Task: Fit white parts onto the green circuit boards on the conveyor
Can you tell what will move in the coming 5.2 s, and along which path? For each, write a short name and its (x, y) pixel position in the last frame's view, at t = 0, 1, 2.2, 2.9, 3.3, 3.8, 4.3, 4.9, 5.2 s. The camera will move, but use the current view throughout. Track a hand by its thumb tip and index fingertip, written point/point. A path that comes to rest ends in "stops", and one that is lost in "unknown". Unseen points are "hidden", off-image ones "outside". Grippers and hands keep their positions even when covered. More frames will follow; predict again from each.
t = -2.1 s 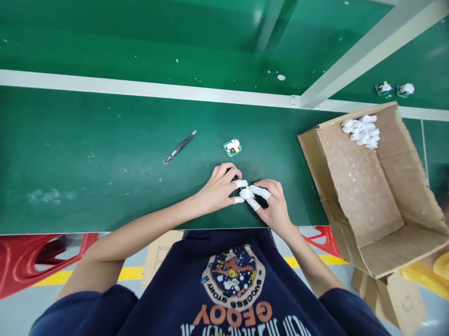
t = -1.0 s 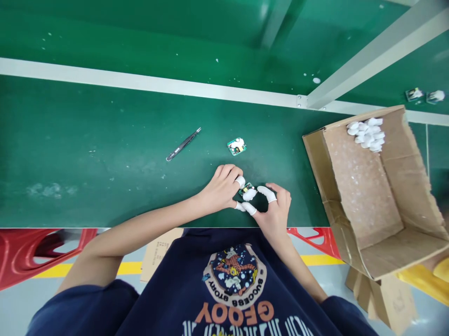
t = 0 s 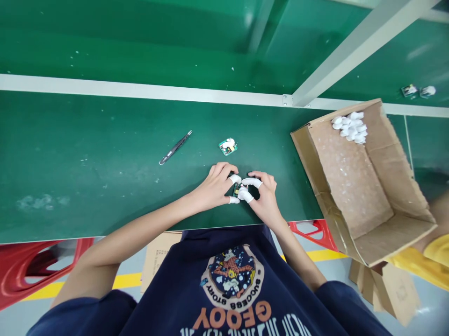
green circuit board with white part: (241, 190) (243, 194) (241, 188) (255, 187) (247, 191) (249, 184) (245, 184) (259, 182) (315, 170)
left hand: (238, 199)/(239, 183) (238, 198)/(240, 183) (238, 197)/(241, 182) (238, 189)/(252, 189) (237, 192)/(249, 184) (239, 184)/(250, 179) (243, 187)/(249, 179) (241, 185)/(242, 164) (241, 184)/(242, 187)
right hand: (244, 190)/(244, 183) (244, 187)/(244, 186) (245, 191)/(244, 185) (239, 198)/(240, 181) (245, 202)/(239, 185) (238, 195)/(238, 177) (238, 196)/(239, 176) (240, 191)/(243, 181) (260, 180)/(257, 161)

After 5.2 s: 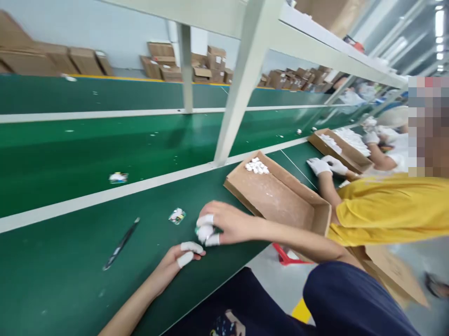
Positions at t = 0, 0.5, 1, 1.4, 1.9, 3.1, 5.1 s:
green circuit board with white part: (203, 232) (193, 160) (273, 141) stops
green circuit board: (177, 216) (177, 216) (177, 216) (178, 220) (186, 234) (190, 254) hidden
left hand: (193, 252)/(199, 253) (186, 255)/(192, 252) (168, 234)/(169, 219) (172, 227)/(173, 221) (188, 242)/(187, 227) (189, 260)/(193, 239) unknown
right hand: (203, 242)/(197, 228) (191, 164)/(192, 159) (251, 168)/(251, 163) (252, 170)/(250, 165) (254, 172)/(254, 168) (222, 223)/(214, 218) (260, 308)/(251, 275)

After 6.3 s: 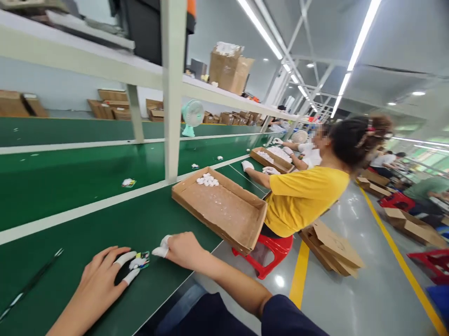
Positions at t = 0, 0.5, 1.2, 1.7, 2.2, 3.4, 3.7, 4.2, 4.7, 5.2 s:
green circuit board: (140, 260) (142, 270) stops
small white part: (164, 245) (156, 255) (142, 272) (148, 273) (147, 273) (144, 275) (144, 274) (146, 273) (140, 275) (142, 274)
left hand: (126, 270)/(135, 257) (131, 278)/(137, 264) (143, 280)/(138, 273) (137, 281)/(136, 278) (139, 279)/(137, 276) (139, 283)/(136, 275) stops
right hand: (158, 253)/(167, 250) (181, 264)/(166, 256) (145, 269)/(146, 266) (146, 276)/(150, 267) (148, 273)/(149, 267) (145, 276)/(147, 274) (143, 277)/(155, 278) (143, 274)/(149, 266) (137, 273)/(145, 270) (136, 276)/(144, 269)

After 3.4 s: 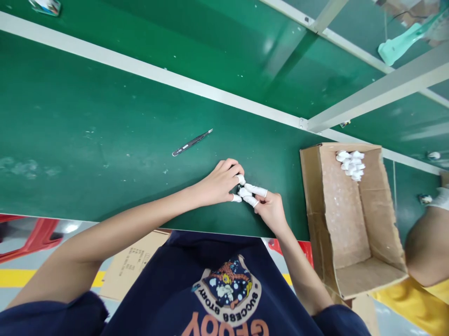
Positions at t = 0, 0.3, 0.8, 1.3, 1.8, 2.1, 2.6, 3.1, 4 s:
green circuit board: (242, 190) (241, 190) (244, 191) (242, 189) (243, 189) (244, 189) (246, 197) stops
small white part: (244, 192) (244, 191) (246, 193) (243, 191) (245, 191) (245, 190) (248, 199) stops
left hand: (237, 193)/(239, 185) (238, 193)/(239, 185) (239, 194)/(241, 186) (239, 195)/(241, 186) (239, 195)/(241, 185) (239, 196)/(239, 185) (236, 201)/(237, 201) (240, 200)/(246, 190) (240, 200)/(242, 192)
right hand: (246, 196)/(244, 192) (245, 195)/(248, 202) (248, 195)/(247, 186) (246, 191)/(245, 188) (242, 191)/(245, 187) (242, 192)/(246, 186) (244, 204)/(252, 188) (250, 201)/(249, 193) (252, 207)/(249, 193)

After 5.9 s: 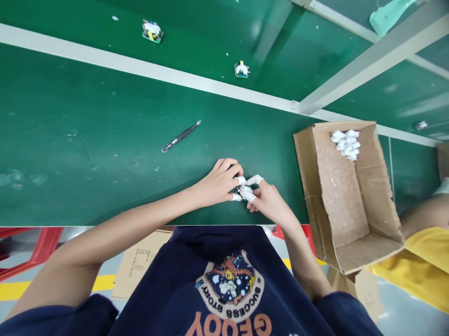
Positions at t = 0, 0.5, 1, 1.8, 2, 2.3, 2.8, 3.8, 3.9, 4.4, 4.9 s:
right hand: (243, 194)/(248, 190) (242, 188)/(245, 188) (251, 196)/(253, 182) (244, 191)/(245, 187) (243, 192)/(244, 184) (243, 192)/(244, 184) (247, 195)/(248, 183) (243, 192)/(241, 193) (244, 192)/(242, 189) (249, 185)/(249, 175) (248, 184)/(250, 172)

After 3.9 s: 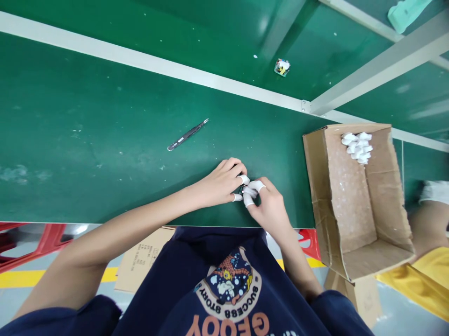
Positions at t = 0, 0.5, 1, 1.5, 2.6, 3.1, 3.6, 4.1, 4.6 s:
right hand: (251, 194)/(248, 191) (256, 187)/(256, 177) (255, 186)/(257, 173) (252, 187)/(256, 174) (247, 205)/(255, 188) (246, 203)/(251, 185) (247, 200)/(251, 189) (246, 204)/(249, 185) (259, 201)/(257, 189)

